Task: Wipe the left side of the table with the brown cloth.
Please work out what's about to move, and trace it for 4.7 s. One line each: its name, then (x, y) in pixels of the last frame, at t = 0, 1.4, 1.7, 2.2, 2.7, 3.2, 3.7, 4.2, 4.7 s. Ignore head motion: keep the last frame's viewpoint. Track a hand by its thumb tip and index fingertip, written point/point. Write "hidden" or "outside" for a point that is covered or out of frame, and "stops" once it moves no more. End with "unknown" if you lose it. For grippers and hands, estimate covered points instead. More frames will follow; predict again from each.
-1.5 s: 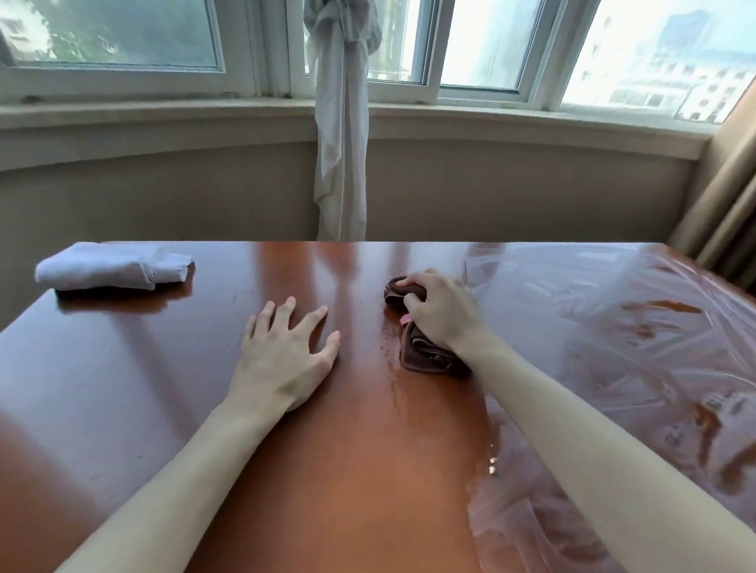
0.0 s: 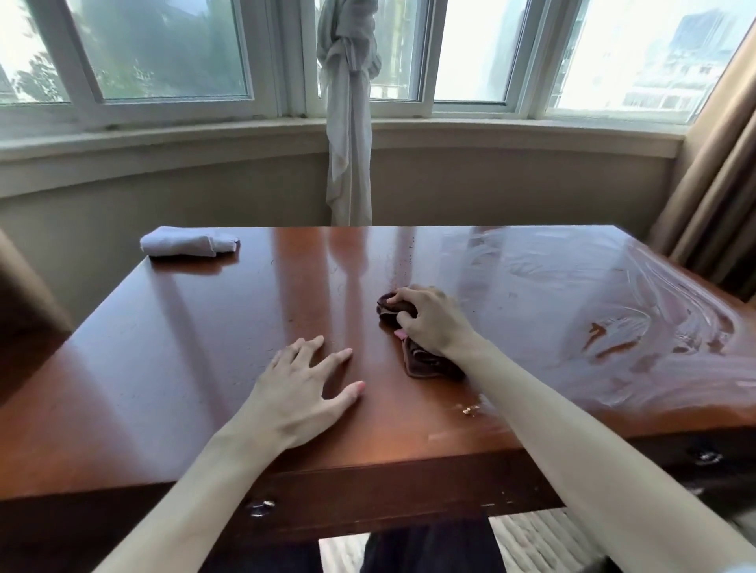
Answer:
folded brown cloth: (417, 343) (412, 394) (395, 390) (398, 402) (357, 422) (395, 374) (432, 407) (447, 382) (466, 391)
left hand: (361, 381)/(350, 344) (388, 476)/(381, 369) (382, 475)/(361, 372) (373, 470)/(337, 368) (338, 473)/(289, 371) (334, 465)/(289, 372) (347, 397)/(334, 357) stops
right hand: (401, 316)/(388, 307) (392, 368)/(372, 354) (371, 362)/(355, 347) (373, 369)/(354, 340) (331, 389)/(311, 361) (381, 343)/(363, 324) (415, 377)/(393, 352) (431, 353)/(415, 333) (445, 359)/(420, 343)

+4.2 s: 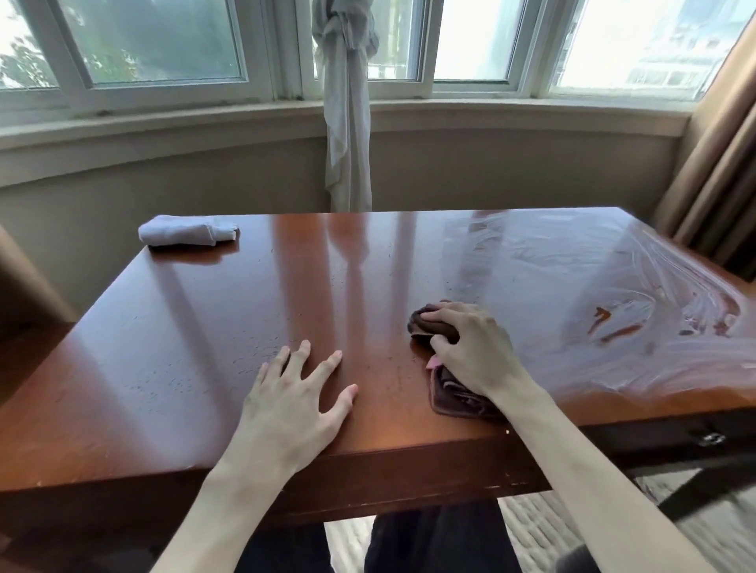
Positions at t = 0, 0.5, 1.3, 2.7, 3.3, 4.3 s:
folded brown cloth: (452, 367) (472, 376) (435, 360) (437, 314) (428, 229) (428, 347)
left hand: (354, 383)/(339, 340) (354, 382)/(340, 341) (376, 334)/(366, 308) (387, 277)/(369, 257) (385, 276)/(371, 254) (381, 279)/(367, 260)
right hand: (436, 339)/(420, 319) (451, 345)/(425, 329) (415, 328)/(402, 308) (424, 288)/(413, 272) (423, 212)/(416, 209) (413, 318)/(396, 304)

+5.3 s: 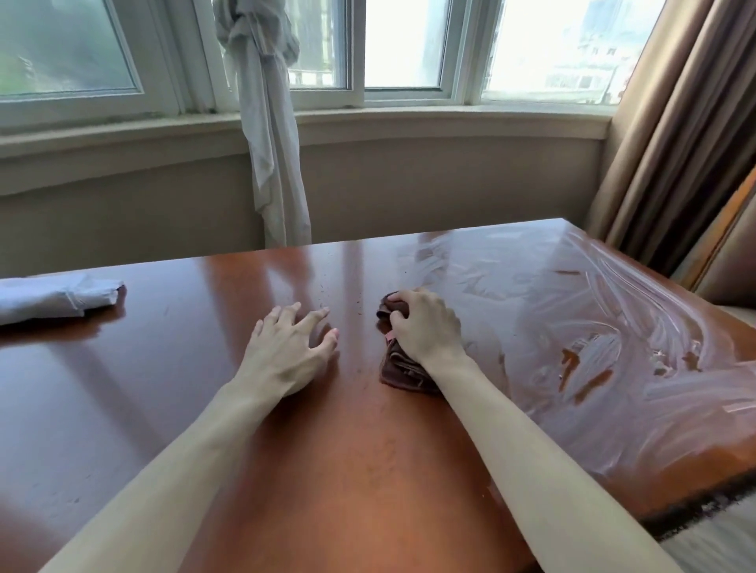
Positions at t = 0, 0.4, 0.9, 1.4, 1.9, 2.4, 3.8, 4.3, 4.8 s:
folded brown cloth: (406, 348) (401, 266) (404, 303) (426, 330) (412, 255) (436, 392) (358, 271) (365, 291) (345, 370)
left hand: (336, 331)/(327, 309) (339, 312)/(332, 287) (338, 312)/(330, 289) (336, 316)/(331, 292) (337, 313)/(332, 290) (338, 315)/(330, 293) (339, 311)/(331, 286) (335, 315)/(307, 296) (278, 405)/(256, 366)
right hand: (398, 311)/(386, 301) (398, 239)/(390, 238) (394, 279)/(382, 269) (409, 298)/(395, 285) (404, 240)/(399, 229) (414, 357)/(394, 331) (350, 246)/(342, 243) (360, 266)/(349, 258) (326, 347)/(305, 333)

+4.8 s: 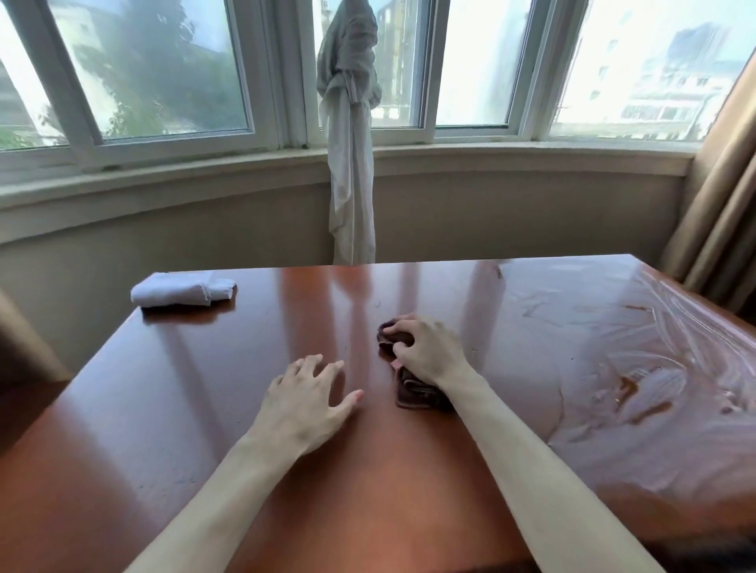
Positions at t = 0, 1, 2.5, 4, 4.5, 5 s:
folded brown cloth: (413, 371) (413, 429) (473, 494) (519, 446) (513, 490) (519, 459)
left hand: (360, 390)/(342, 358) (353, 400)/(339, 362) (414, 455)/(406, 403) (421, 460)/(418, 410) (423, 460)/(419, 409) (422, 453)/(418, 406)
right hand: (399, 349)/(381, 336) (393, 391)/(370, 371) (457, 460)/(422, 419) (500, 409)/(477, 385) (488, 457)/(465, 414) (494, 418)/(475, 387)

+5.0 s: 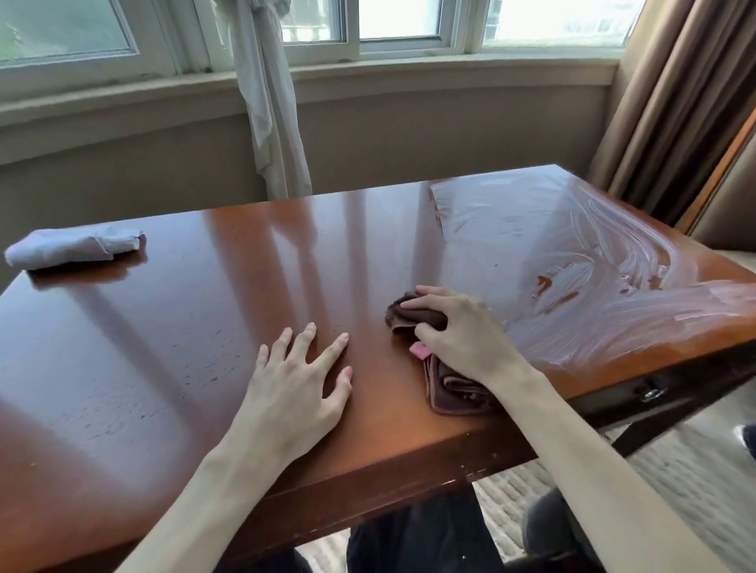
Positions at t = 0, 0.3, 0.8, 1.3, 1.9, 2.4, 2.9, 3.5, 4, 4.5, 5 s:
folded brown cloth: (442, 360) (447, 374) (442, 367) (436, 307) (526, 310) (455, 330) (470, 318) (451, 298) (429, 206) (423, 292) (428, 266)
left hand: (350, 370)/(347, 329) (348, 367)/(345, 328) (372, 337)/(367, 300) (382, 306)/(372, 280) (382, 308)/(373, 281) (381, 308)/(372, 280) (379, 310)/(373, 280) (386, 271)/(381, 252) (377, 249)/(373, 232) stops
right hand: (418, 327)/(399, 302) (426, 340)/(405, 311) (419, 338)/(399, 314) (418, 276)/(403, 260) (516, 271)/(498, 259) (440, 296)/(426, 276) (459, 288)/(447, 274) (431, 268)/(415, 251) (425, 185)/(417, 183) (411, 262)/(401, 250) (416, 236)/(403, 226)

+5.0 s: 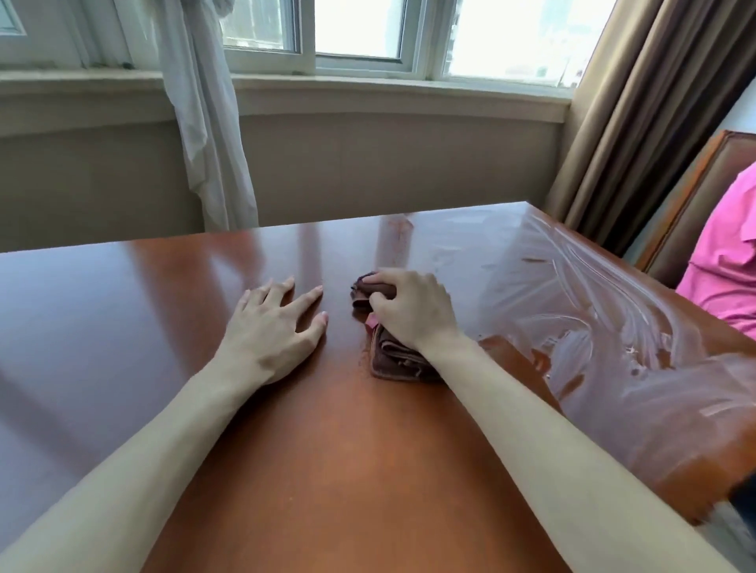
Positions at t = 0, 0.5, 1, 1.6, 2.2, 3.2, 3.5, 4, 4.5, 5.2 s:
folded brown cloth: (393, 334) (404, 265) (444, 394) (407, 235) (427, 357) (425, 284) (436, 360) (417, 236) (407, 274) (329, 303)
left hand: (324, 315)/(320, 286) (325, 311)/(321, 284) (347, 292)/(336, 269) (344, 286)/(334, 261) (345, 289)/(332, 268) (336, 285)/(332, 263) (335, 287)/(331, 266) (336, 285)/(333, 264) (299, 286)/(307, 266) (180, 351)/(164, 322)
right hand: (378, 295)/(362, 280) (393, 246)/(383, 233) (421, 348)/(402, 322) (406, 216)/(396, 210) (412, 317)/(394, 298) (416, 256)/(405, 248) (417, 322)/(396, 304) (411, 216)/(398, 211) (396, 234)/(371, 233) (313, 270)/(303, 260)

